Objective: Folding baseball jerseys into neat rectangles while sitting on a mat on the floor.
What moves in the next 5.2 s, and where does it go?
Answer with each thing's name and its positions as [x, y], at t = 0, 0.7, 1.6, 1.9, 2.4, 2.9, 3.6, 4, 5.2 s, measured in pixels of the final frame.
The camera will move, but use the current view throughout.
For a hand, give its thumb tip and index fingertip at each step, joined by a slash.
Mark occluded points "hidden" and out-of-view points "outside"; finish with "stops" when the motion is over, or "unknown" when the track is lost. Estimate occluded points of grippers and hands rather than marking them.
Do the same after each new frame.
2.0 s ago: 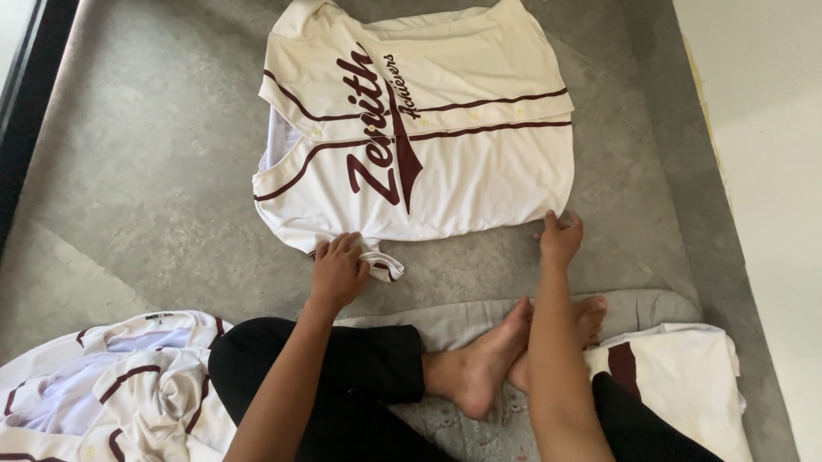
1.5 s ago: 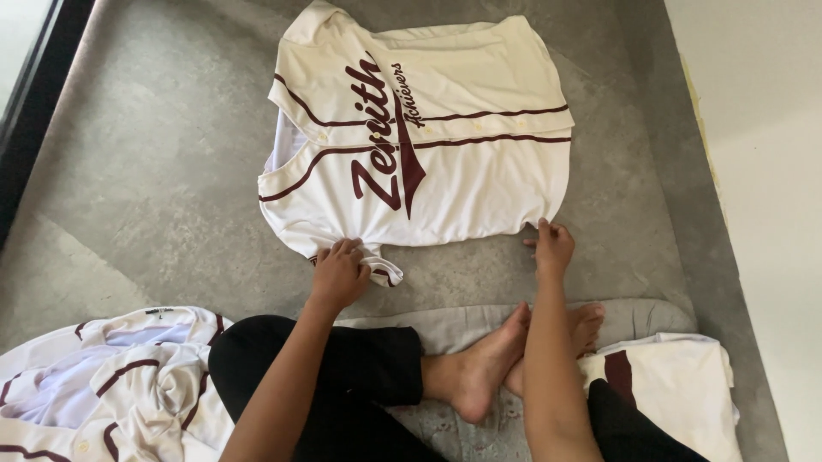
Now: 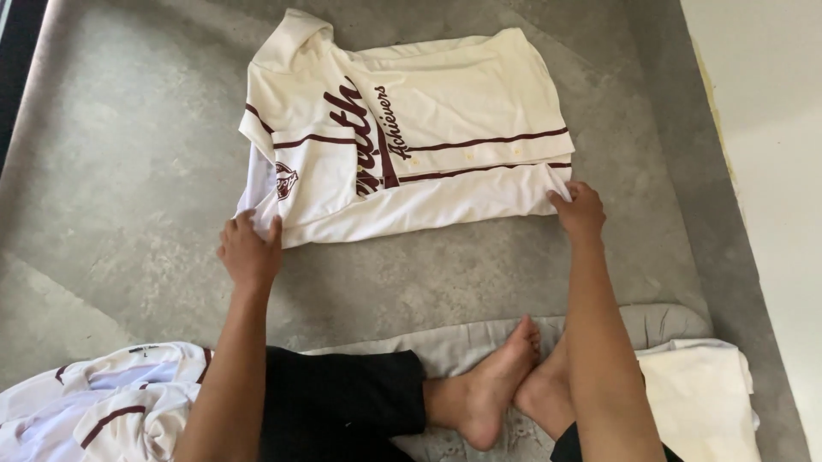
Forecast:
white baseball jersey with maroon lettering: [408, 136] [413, 144] [417, 147] [414, 154] [405, 178] [382, 225] [366, 219] [372, 215] [381, 207]
left hand: [279, 220]/[255, 214] [270, 226]/[257, 231] [333, 248]/[324, 239] [333, 273]/[334, 256] [375, 298]/[369, 287] [397, 311]/[385, 295] [425, 309]/[416, 282] [385, 319]/[379, 307] [395, 420]/[396, 359]
right hand: [551, 194]/[567, 188] [561, 208]/[577, 191] [478, 221]/[486, 200] [442, 251]/[445, 222] [431, 268]/[432, 235] [424, 288]/[424, 249] [415, 291]/[415, 256] [454, 303]/[458, 273] [443, 304]/[450, 273]

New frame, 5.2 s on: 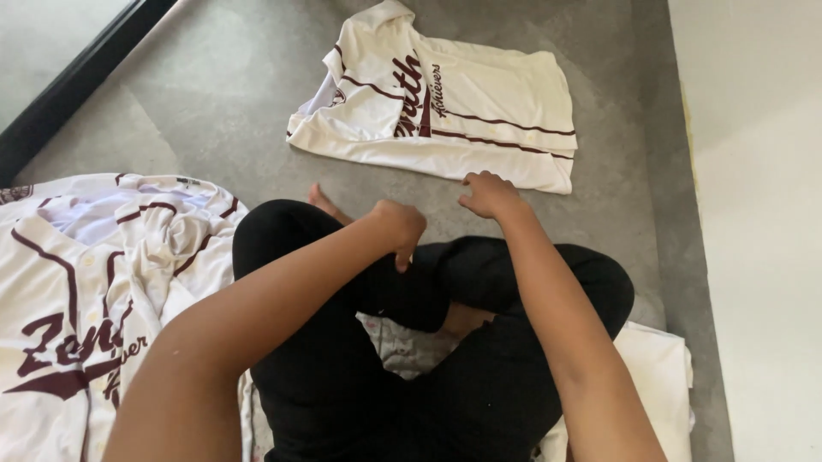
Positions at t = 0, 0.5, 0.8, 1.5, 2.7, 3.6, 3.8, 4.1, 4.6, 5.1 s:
white baseball jersey with maroon lettering: [437, 105] [432, 91] [421, 89] [423, 111] [423, 119] stops
left hand: [395, 275]/[406, 238] [364, 161]/[366, 158] [350, 157]/[351, 149] [352, 173]/[353, 173] [385, 161]/[380, 158] [382, 162]/[381, 153] [385, 168]/[382, 164] [385, 167]/[382, 161] [391, 163]/[387, 151] [401, 191]/[401, 170]
right hand: [458, 197]/[468, 184] [489, 189]/[489, 177] [491, 178]/[488, 169] [496, 201]/[494, 202] [539, 180]/[549, 178] [492, 185]/[492, 173] [520, 177]/[521, 166] [537, 187]/[545, 180] [541, 172]/[550, 170] [535, 202]/[539, 192]

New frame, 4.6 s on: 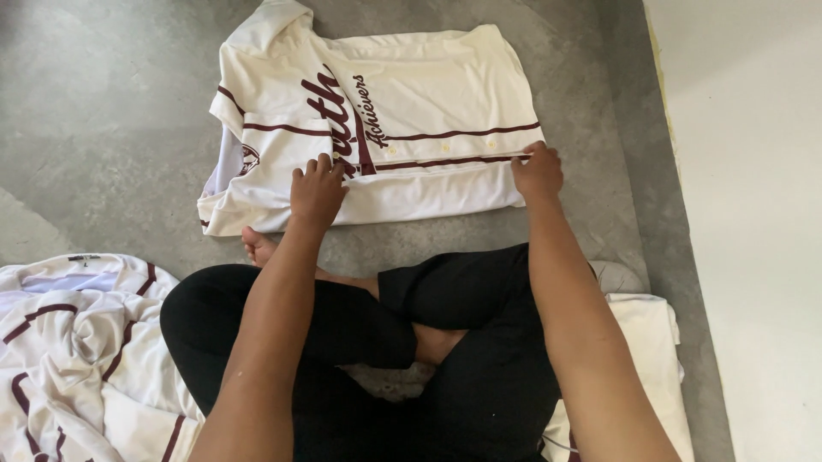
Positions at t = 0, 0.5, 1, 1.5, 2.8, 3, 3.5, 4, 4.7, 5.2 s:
white baseball jersey with maroon lettering: [371, 127] [376, 127] [378, 124] [381, 127] [375, 135] [378, 137] [393, 132] [435, 127] [428, 133] [424, 133]
left hand: [345, 188]/[337, 173] [364, 215]/[359, 190] [386, 225]/[388, 204] [387, 226]/[388, 205] [326, 188]/[296, 166] [332, 186]/[305, 162] [354, 180]/[324, 160] [319, 185]/[297, 187] [320, 204]/[293, 204] [301, 197]/[278, 204]
right hand: [517, 160]/[527, 155] [515, 189]/[518, 176] [548, 202]/[552, 194] [550, 205]/[552, 203] [431, 194]/[443, 154] [436, 197]/[447, 157] [464, 195]/[466, 152] [470, 176]/[473, 138] [399, 211]/[390, 180] [398, 214]/[395, 177]

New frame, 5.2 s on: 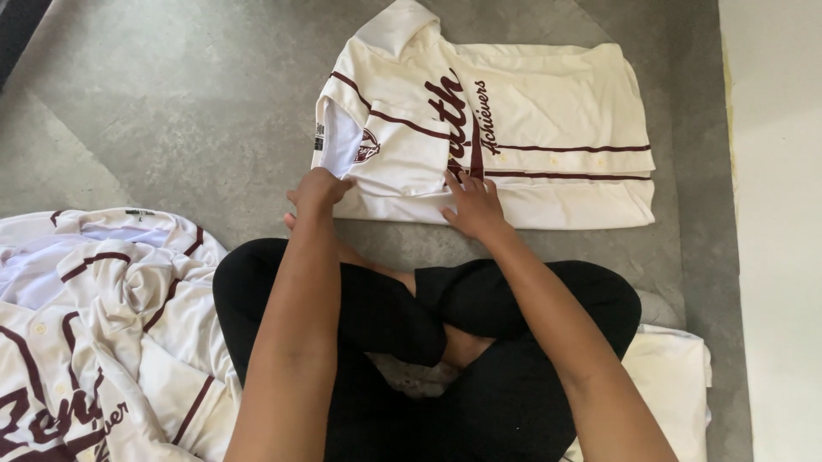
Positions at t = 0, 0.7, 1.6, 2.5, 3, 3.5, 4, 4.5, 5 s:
white baseball jersey with maroon lettering: [484, 133] [476, 126] [476, 141] [481, 154] [486, 142] [471, 131] [470, 135] stops
left hand: [353, 180]/[329, 183] [347, 172]/[330, 175] [379, 212]/[368, 189] [416, 223]/[400, 211] [320, 184]/[319, 180] [335, 178]/[324, 179] [333, 176]/[326, 181] [357, 176]/[347, 171] [368, 190]/[371, 182]
right hand: [445, 210]/[447, 173] [431, 152]/[440, 131] [425, 215]/[429, 176] [413, 214]/[418, 183] [432, 213]/[428, 184] [438, 186]/[441, 174] [426, 183]/[439, 179] [408, 199]/[408, 190] [411, 213]/[411, 203]

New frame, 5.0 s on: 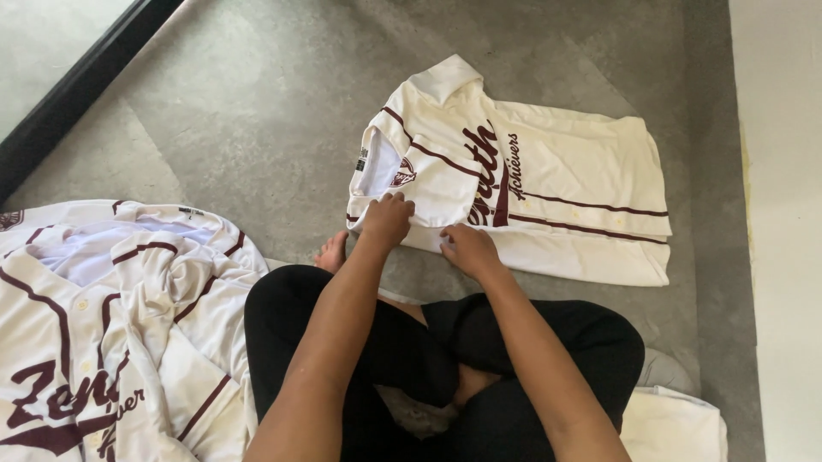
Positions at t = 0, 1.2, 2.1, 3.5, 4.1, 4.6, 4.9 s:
left hand: [404, 221]/[407, 214] [410, 233]/[418, 211] [425, 217]/[421, 196] [401, 178]/[403, 183] [404, 190]/[398, 192] [392, 195]/[388, 189] [392, 191]/[382, 174]
right hand: [444, 247]/[444, 238] [464, 245]/[483, 212] [430, 176]/[432, 158] [426, 230]/[425, 215] [462, 208]/[470, 208] [466, 221]/[475, 208] [462, 211]/[470, 194]

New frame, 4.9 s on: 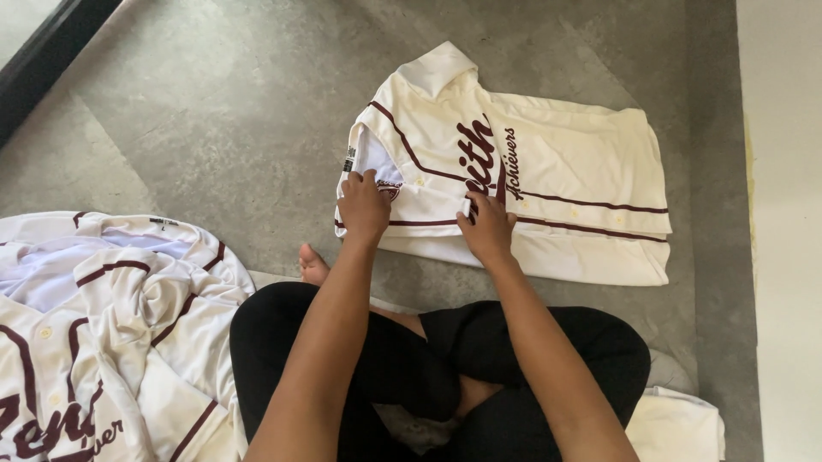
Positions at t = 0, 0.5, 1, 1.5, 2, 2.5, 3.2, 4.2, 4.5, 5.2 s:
left hand: [384, 195]/[372, 176] [383, 183]/[376, 182] [374, 182]/[372, 180] [401, 205]/[393, 184] [378, 196]/[373, 187] [396, 218]/[397, 202] [357, 208]/[349, 208] [427, 231]/[409, 188] [439, 245]/[427, 198] [456, 222]/[441, 183]
right hand: [460, 215]/[468, 196] [467, 203]/[468, 199] [466, 207]/[469, 208] [449, 212]/[455, 201] [455, 227]/[459, 208] [449, 246]/[453, 218] [442, 247]/[444, 224] [530, 250]/[560, 214] [508, 253]/[523, 209] [510, 264]/[534, 212]

